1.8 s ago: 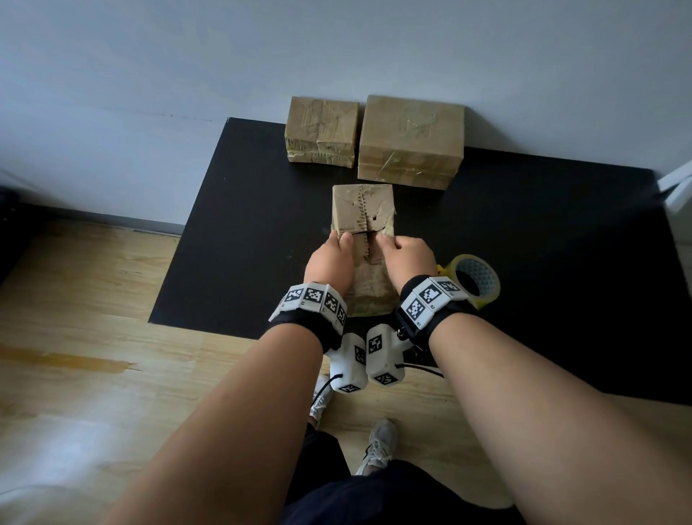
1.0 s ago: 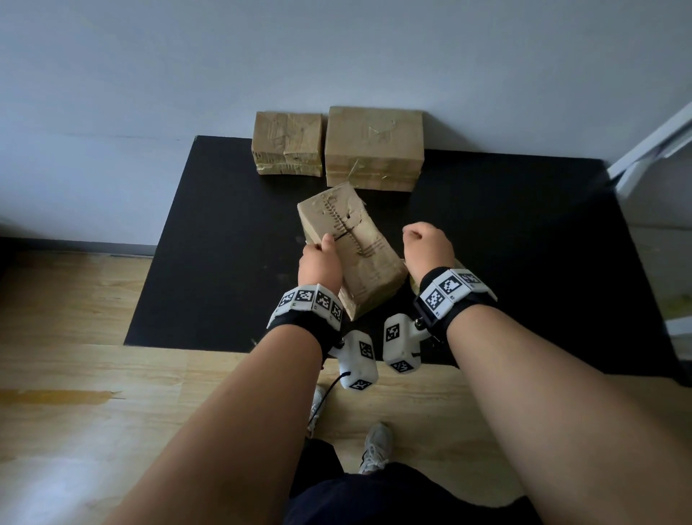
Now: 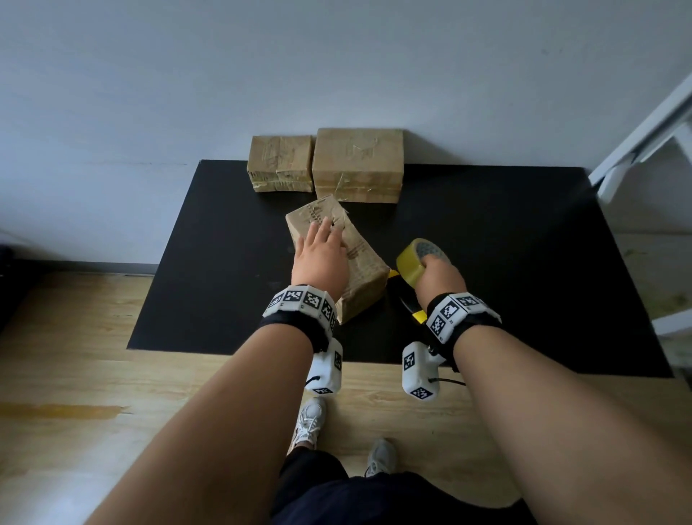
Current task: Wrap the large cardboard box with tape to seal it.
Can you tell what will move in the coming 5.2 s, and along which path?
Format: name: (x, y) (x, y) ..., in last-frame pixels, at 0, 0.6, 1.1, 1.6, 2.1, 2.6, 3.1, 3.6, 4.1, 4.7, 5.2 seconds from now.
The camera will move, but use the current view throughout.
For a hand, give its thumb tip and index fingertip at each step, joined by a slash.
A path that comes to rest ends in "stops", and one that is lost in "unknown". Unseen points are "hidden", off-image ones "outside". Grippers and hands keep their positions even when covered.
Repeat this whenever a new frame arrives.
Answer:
yellow tape roll: (422, 263) (409, 226) (381, 218) (353, 245) (350, 245) (349, 253) (357, 266) (335, 258) (335, 256) (340, 262) (356, 281)
left hand: (338, 245)/(339, 219) (388, 216)/(387, 212) (353, 198)/(355, 203) (326, 180)/(326, 191) (304, 172)/(303, 178) (295, 167)/(297, 172) (296, 171)/(290, 184) (299, 191)/(294, 198) (312, 207)/(303, 213) (303, 237)/(321, 205) (317, 246)/(320, 214)
right hand: (420, 279)/(428, 259) (411, 223)/(405, 211) (375, 225)/(375, 217) (353, 198)/(369, 230) (348, 221)/(360, 238) (359, 230)/(367, 246) (355, 235)/(370, 247) (348, 229)/(358, 243) (351, 232)/(358, 242) (340, 226)/(365, 245) (356, 245)/(370, 264)

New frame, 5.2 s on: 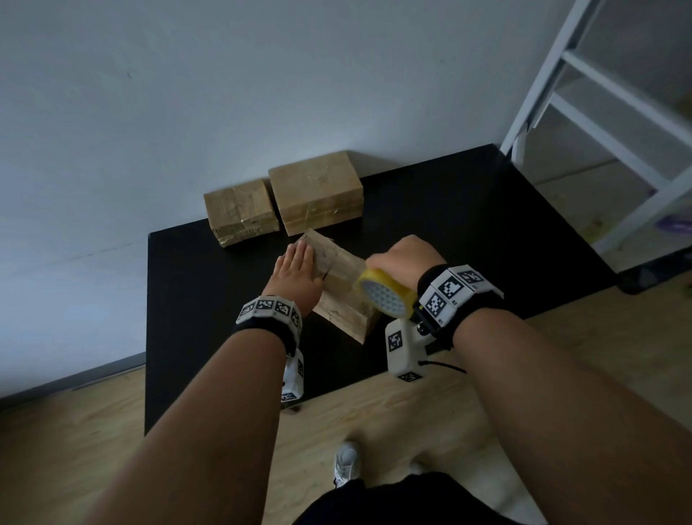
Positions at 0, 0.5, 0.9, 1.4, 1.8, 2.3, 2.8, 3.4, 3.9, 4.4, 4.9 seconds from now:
long cardboard box: (334, 284) (334, 284) (334, 284) (334, 284) (334, 284) (334, 284) (334, 284) (334, 284) (329, 281) (309, 260) (307, 255)
yellow tape roll: (384, 293) (405, 319) (405, 319) (403, 320) (402, 323) (404, 322) (405, 321) (401, 325) (407, 323) (360, 255) (376, 285)
left hand: (317, 277)/(307, 247) (317, 275)/(307, 247) (319, 287)/(323, 250) (334, 285)/(334, 249) (351, 289)/(342, 263) (368, 297)/(362, 270) (369, 311)/(373, 272) (380, 297)/(374, 268) (377, 310)/(373, 266) (318, 238)/(320, 236) (304, 231)/(303, 222)
right hand: (365, 262)/(381, 275) (389, 287)/(413, 298) (387, 287)/(409, 295) (385, 290)/(408, 299) (384, 292)/(410, 303) (386, 291)/(410, 307) (401, 293)/(401, 313) (390, 304)/(397, 317) (392, 297)/(403, 316) (352, 233)/(363, 253) (355, 247)/(375, 275)

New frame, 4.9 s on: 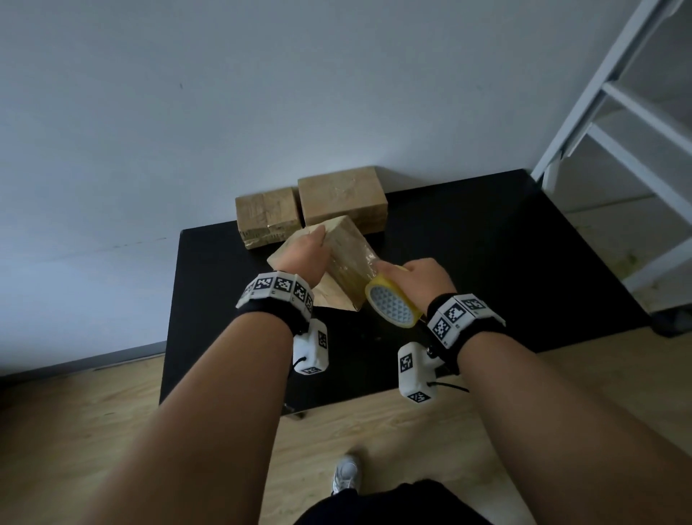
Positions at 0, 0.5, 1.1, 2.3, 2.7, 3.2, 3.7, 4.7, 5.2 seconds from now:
long cardboard box: (328, 264) (337, 270) (336, 271) (310, 283) (310, 282) (309, 281) (307, 283) (306, 290) (307, 289)
yellow tape roll: (393, 301) (403, 303) (403, 297) (372, 282) (384, 270) (383, 264) stops
yellow and black utility knife: (412, 311) (412, 311) (412, 311) (412, 311) (412, 311) (416, 312) (418, 298) (377, 293) (381, 300)
left hand: (327, 241)/(327, 232) (323, 251)/(340, 248) (323, 232)/(327, 252) (336, 253)/(331, 230) (345, 249)/(326, 242) (355, 247)/(326, 239) (338, 248)/(322, 229) (327, 257)/(328, 236) (327, 255)/(330, 233)
right hand: (375, 262)/(393, 291) (377, 257)/(400, 279) (383, 248)/(405, 277) (351, 266)/(371, 280) (409, 247)/(405, 258) (413, 322)/(419, 300) (418, 303)/(428, 293) (365, 285)/(368, 253) (366, 293)/(369, 257)

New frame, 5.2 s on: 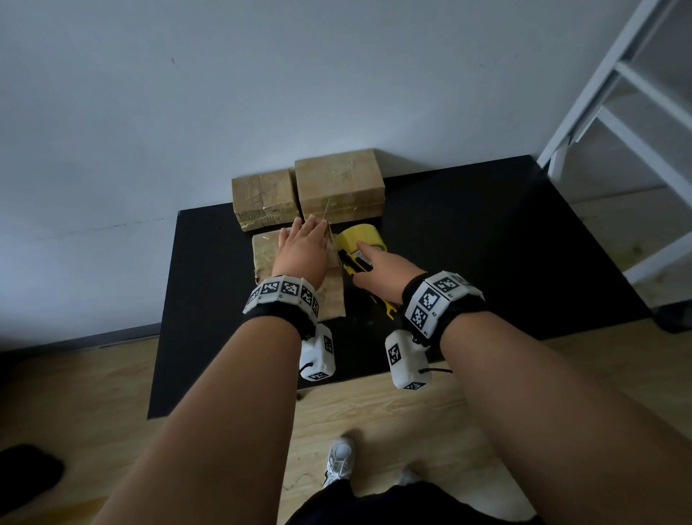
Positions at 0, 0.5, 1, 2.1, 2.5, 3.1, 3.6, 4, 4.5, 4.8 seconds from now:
yellow tape roll: (360, 246) (360, 246) (360, 246) (364, 252) (372, 253) (384, 237) (415, 257) (432, 266) (422, 244) (386, 248)
yellow and black utility knife: (369, 283) (402, 253) (405, 283) (403, 300) stops
left hand: (318, 237)/(322, 215) (320, 232)/(322, 216) (319, 233)/(321, 216) (335, 247)/(326, 220) (331, 251)/(317, 220) (354, 228)/(356, 214) (379, 234)/(382, 235) (391, 236)/(383, 227) (390, 221)/(393, 220) (364, 217)/(367, 212)
right hand: (354, 275)/(359, 240) (392, 242)/(390, 242) (401, 288)/(410, 277) (354, 244)/(358, 241) (364, 252)/(366, 252) (379, 237)/(378, 234) (397, 246)/(396, 244) (410, 246)/(407, 242) (407, 235)/(404, 230) (379, 235)/(385, 240)

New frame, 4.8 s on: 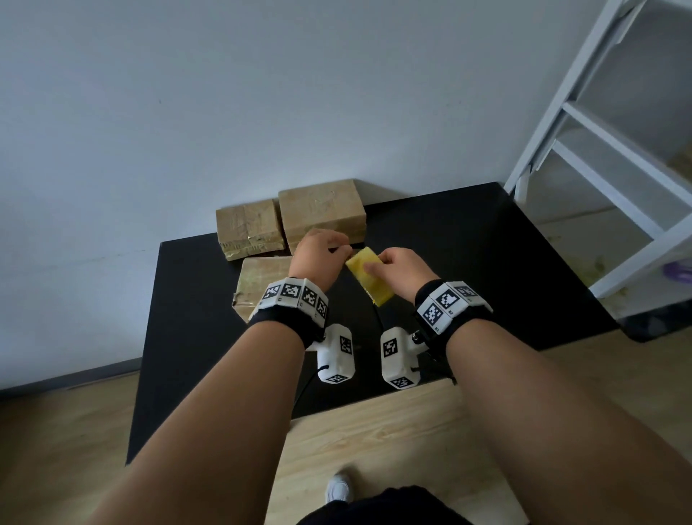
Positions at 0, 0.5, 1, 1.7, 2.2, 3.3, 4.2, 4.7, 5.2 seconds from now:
long cardboard box: (270, 291) (286, 297) (284, 279) (305, 285) (301, 292) (297, 289) (303, 295) (302, 293) (296, 292)
yellow tape roll: (371, 275) (327, 270) (348, 278) (394, 295) hidden (395, 288) (395, 288) (396, 295) (376, 269)
left hand: (348, 246)/(350, 240) (242, 267)/(245, 283) (283, 254)/(291, 244) (303, 283)/(307, 270) (273, 295)/(258, 300) (296, 283)/(285, 272) (280, 289)/(279, 282) (328, 299)/(303, 271) (316, 303)/(304, 265)
right hand: (363, 262)/(368, 266) (319, 247)/(331, 254) (343, 263)/(349, 261) (387, 310)/(390, 306) (315, 258)/(306, 251) (333, 268)/(335, 253) (331, 272)/(331, 275) (389, 312)/(390, 304) (375, 281)/(370, 275)

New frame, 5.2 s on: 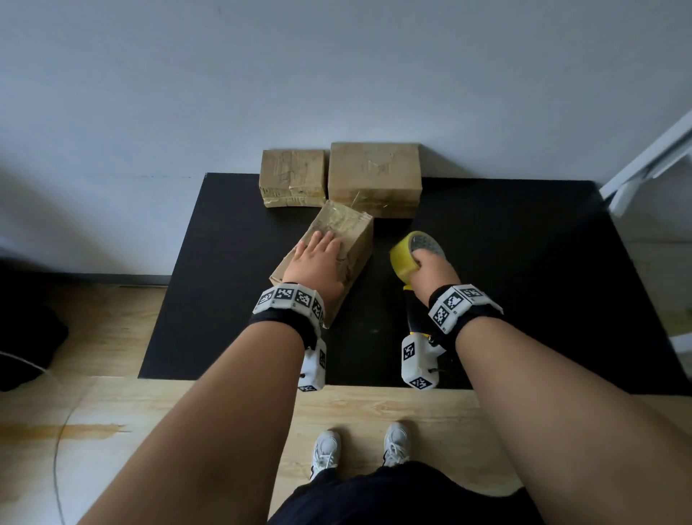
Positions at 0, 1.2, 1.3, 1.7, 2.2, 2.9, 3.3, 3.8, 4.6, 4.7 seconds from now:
yellow tape roll: (416, 257) (407, 246) (421, 257) (420, 264) (393, 256) (378, 254) stops
left hand: (342, 277)/(339, 232) (351, 192)/(349, 202) (353, 190)/(351, 202) (316, 186)/(314, 194) (296, 201)/(293, 213) (315, 224)/(312, 234) (325, 216)/(330, 220) (320, 216)/(326, 195) (356, 264)/(336, 219) (347, 266)/(332, 220)
right hand: (413, 268)/(409, 259) (386, 231)/(399, 240) (391, 230)/(410, 244) (393, 233)/(406, 249) (371, 228)/(389, 245) (367, 240)/(381, 254) (368, 241)/(381, 253) (367, 239)/(383, 252) (362, 238)/(383, 256) (364, 235)/(385, 254)

